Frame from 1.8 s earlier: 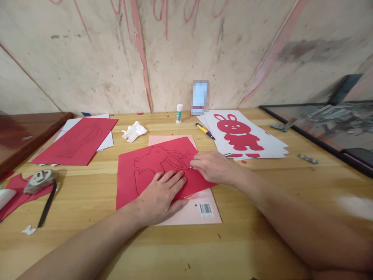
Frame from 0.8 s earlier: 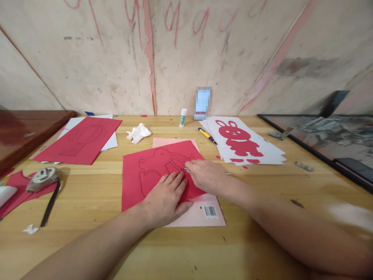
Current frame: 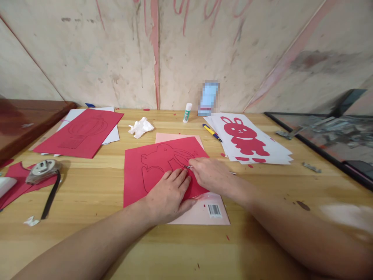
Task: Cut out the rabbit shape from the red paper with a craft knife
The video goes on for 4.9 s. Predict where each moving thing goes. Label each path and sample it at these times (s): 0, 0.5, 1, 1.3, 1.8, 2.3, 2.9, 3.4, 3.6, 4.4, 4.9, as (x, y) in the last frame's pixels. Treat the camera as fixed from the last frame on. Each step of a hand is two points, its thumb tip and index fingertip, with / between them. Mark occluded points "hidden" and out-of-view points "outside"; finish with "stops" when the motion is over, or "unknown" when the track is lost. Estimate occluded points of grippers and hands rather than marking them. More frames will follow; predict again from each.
left hand: (197, 201)/(190, 178) (196, 201)/(189, 177) (197, 201)/(190, 178) (196, 201)/(190, 178) (196, 201)/(190, 177) (195, 201)/(190, 178) (196, 201)/(190, 177) (197, 201)/(190, 178) (196, 201)/(190, 177) (197, 201)/(190, 177) (187, 196)/(182, 174)
right hand: (194, 168)/(193, 171) (196, 169)/(191, 170) (196, 168)/(192, 171) (199, 169)/(193, 172) (201, 168)/(196, 171) (204, 169)/(198, 172) (203, 169)/(197, 172) (202, 170)/(196, 172) (201, 169)/(196, 172) (202, 170)/(196, 172) (205, 169)/(197, 172)

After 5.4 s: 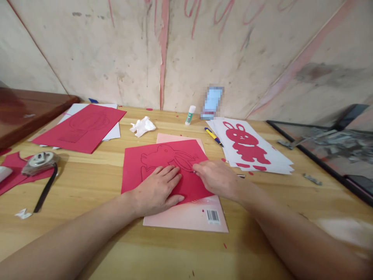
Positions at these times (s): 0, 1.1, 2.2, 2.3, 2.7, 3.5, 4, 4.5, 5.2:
silver craft knife: (218, 173) (196, 166) (195, 170) (195, 169) (195, 169) (196, 170) (197, 171) (198, 171) (199, 173)
right hand: (200, 173)/(196, 175) (180, 161)/(181, 164) (181, 163)/(180, 166) (181, 164)/(180, 167) (182, 164)/(180, 166) (181, 165)/(180, 166) (182, 166)/(181, 167) (183, 166)/(182, 169) (184, 166)/(184, 170)

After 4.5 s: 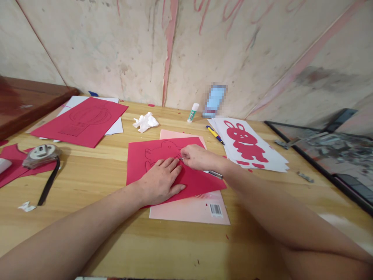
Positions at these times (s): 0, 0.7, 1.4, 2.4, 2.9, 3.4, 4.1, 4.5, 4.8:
silver craft knife: (202, 167) (203, 169) (205, 171) (206, 173) (205, 173) (206, 172) (207, 169) stops
right hand: (187, 162)/(186, 165) (188, 162)/(188, 166) (188, 163)/(188, 168) (190, 164)/(189, 168) (189, 164)/(189, 168) (191, 165)/(190, 169) (193, 166)/(192, 170) stops

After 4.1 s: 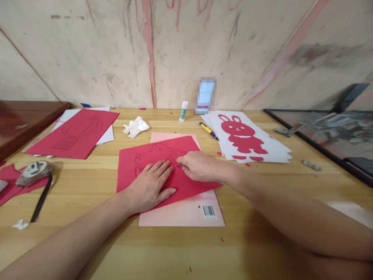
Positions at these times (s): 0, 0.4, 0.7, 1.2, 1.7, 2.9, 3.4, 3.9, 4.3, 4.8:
silver craft knife: (198, 169) (198, 168) (198, 167) (201, 169) (208, 168) (186, 156) (185, 155) (185, 154) (184, 148) (182, 149)
left hand: (176, 190)/(173, 169) (176, 190)/(173, 168) (176, 190)/(174, 168) (175, 189)/(173, 167) (168, 183)/(167, 164) (170, 188)/(171, 167) (170, 188)/(170, 168) (170, 188)/(169, 167) (170, 189)/(169, 170) (170, 188)/(170, 171)
right hand: (184, 167)/(184, 171) (185, 167)/(183, 171) (185, 168)/(184, 171) (188, 169)/(187, 173) (194, 164)/(193, 166) (177, 159)/(173, 160) (176, 160)/(172, 161) (176, 161)/(174, 162) (173, 154)/(171, 156) (174, 156)/(170, 159)

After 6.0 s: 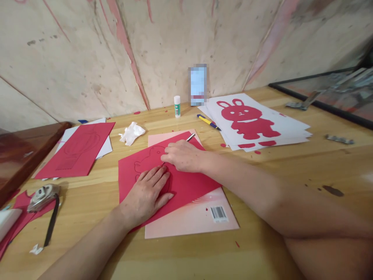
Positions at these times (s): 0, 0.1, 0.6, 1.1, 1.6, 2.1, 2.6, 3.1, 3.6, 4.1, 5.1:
right hand: (170, 159)/(168, 163) (170, 159)/(167, 162) (173, 157)/(169, 160) (173, 156)/(170, 159) (175, 154)/(172, 159) (174, 154)/(172, 160) (174, 153)/(171, 158) stops

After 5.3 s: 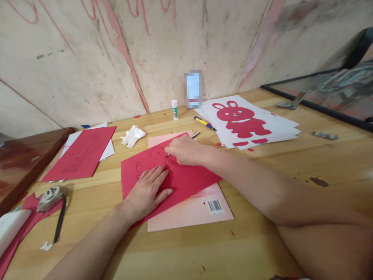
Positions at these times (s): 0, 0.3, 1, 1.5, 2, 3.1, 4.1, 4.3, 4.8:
red paper sheet with rabbit outline: (166, 172) (164, 175) (161, 178) stops
silver craft knife: (182, 145) (175, 148) (185, 177) (184, 177) (183, 176) (184, 177) (185, 181) stops
left hand: (170, 189)/(170, 172) (164, 187)/(167, 173) (162, 191)/(164, 173) stops
right hand: (173, 154)/(170, 155) (166, 154)/(168, 156) (170, 167)/(168, 167) (169, 166)/(168, 167) (169, 166)/(168, 168) (169, 168)/(168, 169) stops

